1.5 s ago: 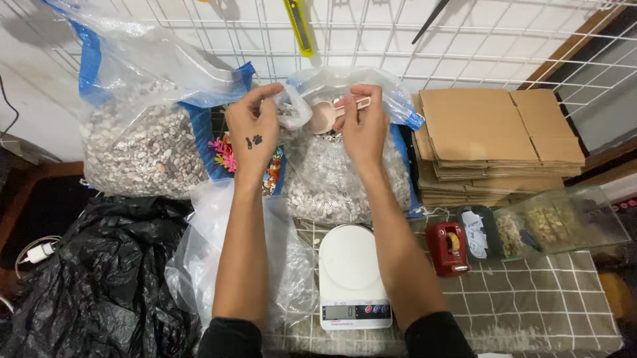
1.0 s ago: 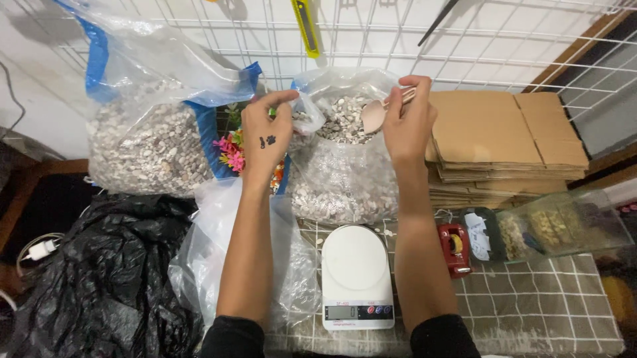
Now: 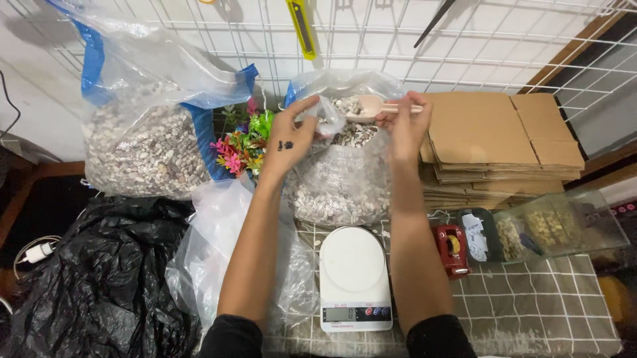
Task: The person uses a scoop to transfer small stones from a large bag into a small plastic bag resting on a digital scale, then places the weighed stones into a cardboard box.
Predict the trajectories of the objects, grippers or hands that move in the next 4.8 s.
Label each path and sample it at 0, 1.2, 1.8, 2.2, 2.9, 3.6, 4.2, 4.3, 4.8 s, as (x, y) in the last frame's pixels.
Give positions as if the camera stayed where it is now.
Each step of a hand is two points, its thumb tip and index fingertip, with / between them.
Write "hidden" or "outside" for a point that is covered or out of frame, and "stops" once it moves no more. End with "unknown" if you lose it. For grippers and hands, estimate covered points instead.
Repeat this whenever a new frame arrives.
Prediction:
pale pink plastic scoop: (376, 106) (382, 117) (356, 122) (364, 126) (389, 99) (370, 103) (359, 129) (361, 125) (373, 112)
small clear plastic bag of stones: (326, 123) (316, 129) (316, 130) (317, 130) (329, 128) (327, 128) (313, 130) (313, 130) (323, 127)
left hand: (315, 123)/(325, 101) (299, 120)/(315, 104) (296, 126)/(313, 111) (297, 127)/(319, 118) (310, 125)/(325, 101) (307, 126)/(322, 102) (292, 123)/(314, 112) (292, 122)/(311, 116) (312, 125)/(327, 101)
right hand: (410, 98)/(415, 94) (399, 87)/(404, 67) (371, 95)/(373, 95) (387, 105)/(390, 102) (429, 82)/(430, 83) (394, 85)/(392, 81) (385, 109)/(389, 106) (387, 108)/(390, 104) (406, 104)/(411, 99)

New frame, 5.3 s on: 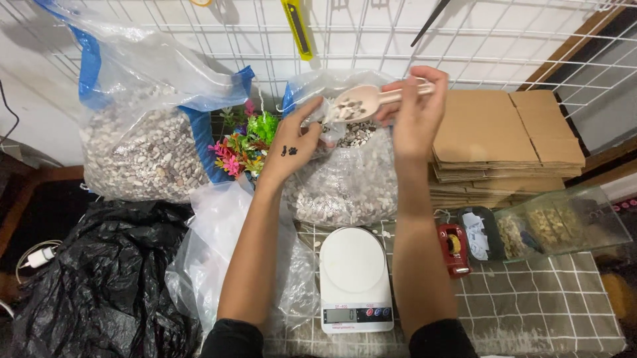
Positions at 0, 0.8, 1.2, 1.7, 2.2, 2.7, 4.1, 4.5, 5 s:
pale pink plastic scoop: (373, 99) (372, 112) (377, 117) (365, 117) (371, 100) (356, 101) (366, 142) stops
small clear plastic bag of stones: (328, 133) (321, 133) (302, 135) (311, 132) (319, 136) (316, 134) (357, 239) (352, 240) (352, 240)
left hand: (318, 127)/(326, 97) (306, 125)/(314, 101) (285, 122)/(298, 97) (298, 124)/(310, 97) (301, 124)/(317, 99) (301, 127)/(315, 99) (362, 125)/(373, 128) (317, 210)/(319, 184) (302, 239)/(310, 222)
right hand: (414, 78)/(420, 70) (398, 83)/(394, 72) (402, 95)/(403, 90) (396, 104)/(400, 99) (413, 80)/(417, 74) (381, 90)/(386, 79) (353, 250)/(346, 229) (378, 228)/(380, 201) (412, 223)/(401, 215)

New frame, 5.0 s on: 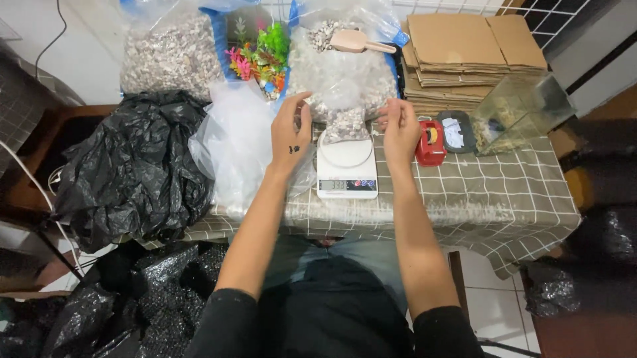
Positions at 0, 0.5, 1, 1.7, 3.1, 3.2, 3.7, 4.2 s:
pale pink plastic scoop: (360, 43) (359, 42) (365, 39) (409, 113) (395, 105) (396, 110) (391, 109) (380, 110)
small clear plastic bag of stones: (344, 116) (344, 116) (345, 114) (345, 120) (346, 129) (349, 129) (352, 132) (355, 135)
left hand: (304, 105)/(311, 92) (323, 81)/(328, 68) (327, 90)/(332, 87) (332, 96)/(332, 92) (340, 104)/(346, 98) (343, 115)/(355, 102) (338, 119)/(349, 96) (346, 118)/(365, 115)
right hand: (395, 103)/(387, 102) (371, 59)/(369, 41) (376, 53)/(377, 52) (431, 82)/(423, 95) (430, 82)/(412, 94) (427, 81)/(410, 96) (416, 81)/(402, 100) (397, 87)/(391, 102)

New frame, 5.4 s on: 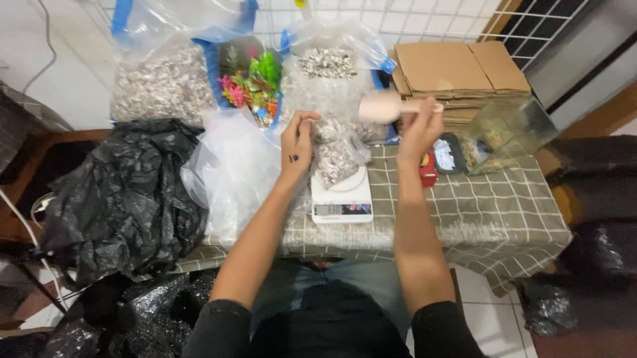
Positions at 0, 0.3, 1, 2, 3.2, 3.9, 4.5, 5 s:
pale pink plastic scoop: (393, 107) (384, 133) (371, 135) (379, 133) (410, 119) (380, 137) (374, 134) (374, 132)
small clear plastic bag of stones: (338, 158) (339, 164) (343, 162) (351, 158) (345, 160) (346, 161) (344, 160) (349, 157)
left hand: (305, 120)/(319, 119) (328, 139)/(332, 136) (341, 161)/(340, 138) (341, 168)/(359, 148) (312, 123)/(321, 121) (337, 153)/(340, 138) (341, 153)/(342, 135) (341, 156)/(351, 125)
right hand: (431, 100)/(415, 103) (418, 104)/(393, 119) (395, 106)/(380, 124) (403, 112)/(387, 125) (457, 109)/(429, 110) (409, 110)/(391, 124) (398, 107)/(379, 120) (398, 111)/(380, 122)

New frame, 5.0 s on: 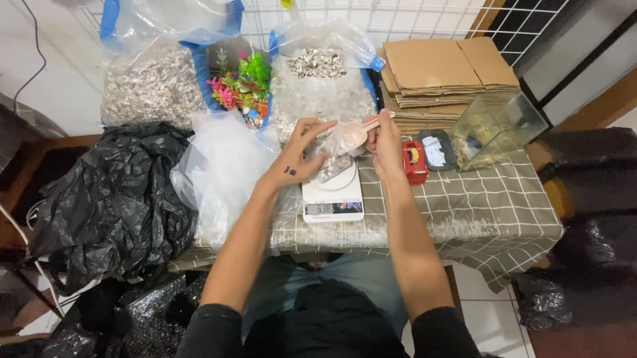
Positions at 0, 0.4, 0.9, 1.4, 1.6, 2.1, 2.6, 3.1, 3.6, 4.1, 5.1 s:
pale pink plastic scoop: (361, 130) (369, 132) (351, 54) (396, 110) (384, 124) (363, 135) (358, 133) (361, 133) (381, 121) (359, 73) (360, 138)
left hand: (327, 155)/(336, 124) (321, 149)/(321, 151) (300, 131)/(310, 130) (292, 124)/(301, 117) (310, 132)/(316, 132) (330, 172)/(324, 145) (333, 170)/(327, 142) (329, 156)/(347, 141) (319, 140)/(327, 132) (284, 118)/(290, 112) (322, 169)/(322, 147)
right hand: (385, 109)/(367, 120) (399, 112)/(381, 122) (351, 65)/(352, 54) (440, 102)/(419, 103) (421, 99)/(398, 111) (390, 103)/(372, 120) (382, 103)/(363, 121) (386, 105)/(366, 121) (417, 103)/(396, 112) (374, 80)/(369, 70) (382, 104)/(366, 124)

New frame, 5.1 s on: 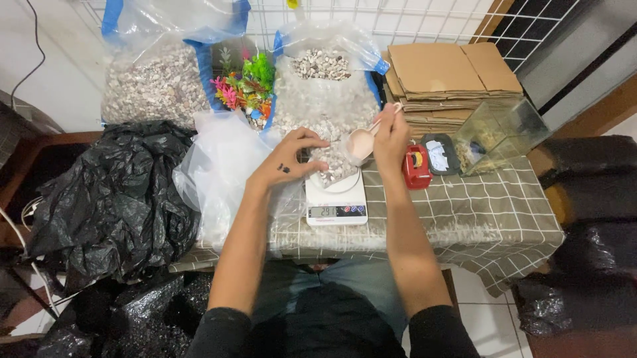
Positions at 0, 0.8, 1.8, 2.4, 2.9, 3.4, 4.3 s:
pale pink plastic scoop: (366, 138) (369, 133) (380, 99) (390, 115) (377, 132) (368, 137) (369, 134)
left hand: (328, 169)/(328, 147) (335, 162)/(347, 147) (301, 124)/(309, 121) (303, 127)/(313, 126) (323, 150)/(325, 147) (327, 160)/(326, 144) (336, 167)/(335, 150)
right hand: (389, 105)/(372, 125) (395, 107)/(377, 121) (422, 94)/(400, 102) (435, 105)/(412, 106) (407, 102)/(390, 117) (390, 105)/(375, 122) (392, 110)/(379, 126)

